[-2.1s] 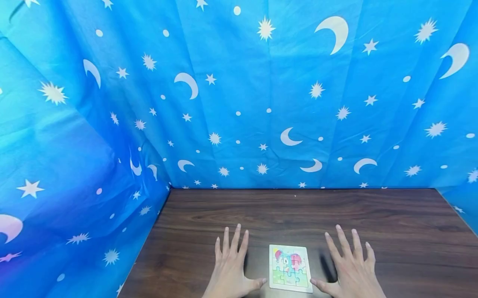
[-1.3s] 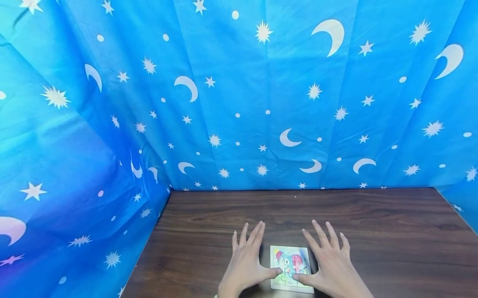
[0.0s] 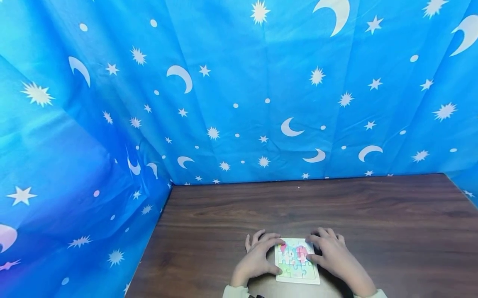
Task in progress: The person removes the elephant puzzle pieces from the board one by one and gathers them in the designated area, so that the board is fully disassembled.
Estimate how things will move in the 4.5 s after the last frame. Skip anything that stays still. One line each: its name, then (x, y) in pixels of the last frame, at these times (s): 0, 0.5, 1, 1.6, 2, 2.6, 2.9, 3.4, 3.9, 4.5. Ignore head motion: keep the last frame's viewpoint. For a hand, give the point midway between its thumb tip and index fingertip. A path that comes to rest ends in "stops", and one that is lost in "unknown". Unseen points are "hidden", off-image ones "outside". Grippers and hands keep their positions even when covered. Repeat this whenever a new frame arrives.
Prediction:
pink and white corner puzzle piece: (303, 249) (303, 249) (303, 249) (305, 250) (305, 249) (321, 244) (332, 244) (348, 245) (377, 252) (380, 253)
right hand: (308, 250) (309, 249) (311, 248) (310, 248) (311, 248) (327, 244) (337, 245) (356, 245) (382, 253) (385, 252)

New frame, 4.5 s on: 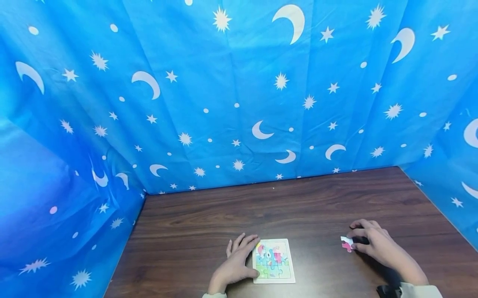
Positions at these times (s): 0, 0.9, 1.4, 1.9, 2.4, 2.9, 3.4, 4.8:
light blue edge puzzle piece with pink tabs: (271, 248) (271, 248) (271, 248) (271, 248) (271, 248) (270, 247) (270, 244) (321, 239)
right hand: (352, 243) (328, 232) (299, 234) (279, 246) (278, 248) (278, 248) (279, 245) (333, 241)

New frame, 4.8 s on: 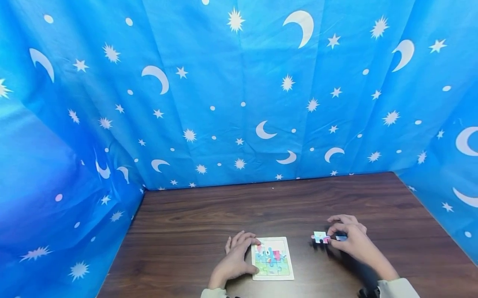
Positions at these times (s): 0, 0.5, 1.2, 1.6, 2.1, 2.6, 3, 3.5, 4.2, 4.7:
right hand: (332, 239) (333, 243) (330, 243) (331, 243) (311, 234) (283, 236) (268, 244) stops

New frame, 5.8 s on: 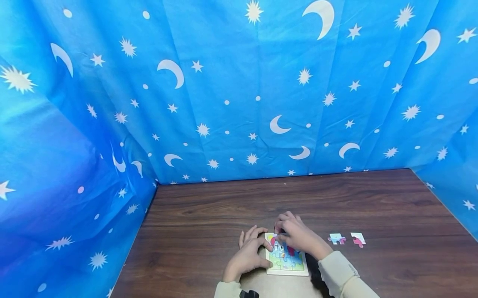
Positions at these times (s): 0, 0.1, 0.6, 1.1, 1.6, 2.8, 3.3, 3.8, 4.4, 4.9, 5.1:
yellow and red corner puzzle piece: (274, 240) (275, 240) (282, 233) (300, 230) (314, 237) hidden hidden hidden hidden hidden hidden
left hand: (274, 260) (274, 260) (274, 260) (273, 260) (277, 250) (279, 255) stops
right hand: (281, 237) (280, 236) (288, 229) (306, 227) (320, 233) (302, 248) (301, 252) stops

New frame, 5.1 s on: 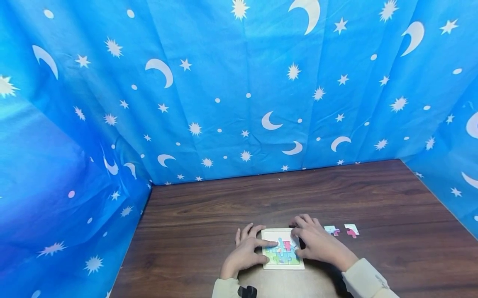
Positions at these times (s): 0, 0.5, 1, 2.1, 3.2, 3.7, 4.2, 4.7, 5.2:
pink, blue and green edge puzzle piece: (290, 247) (291, 247) (291, 246) (292, 248) (306, 240) (330, 238) (352, 247) (362, 253) (359, 251)
left hand: (276, 250) (276, 251) (276, 251) (286, 257) (285, 258) (279, 252) (274, 248) stops
right hand: (296, 246) (298, 247) (298, 246) (299, 245) (314, 237) (341, 237) (360, 243) (368, 247) (364, 245)

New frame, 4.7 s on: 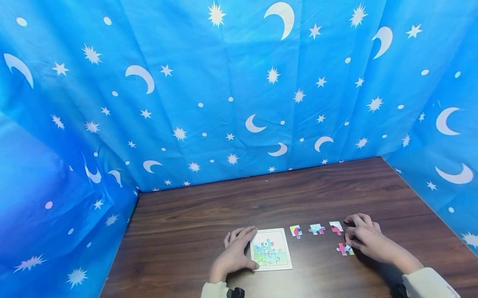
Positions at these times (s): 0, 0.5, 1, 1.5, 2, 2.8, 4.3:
blue and white center puzzle piece: (269, 248) (269, 248) (269, 248) (269, 248) (269, 248) (269, 247) (309, 244)
right hand: (351, 243) (347, 241) (320, 233) (287, 237) (274, 247) (275, 249) (314, 245)

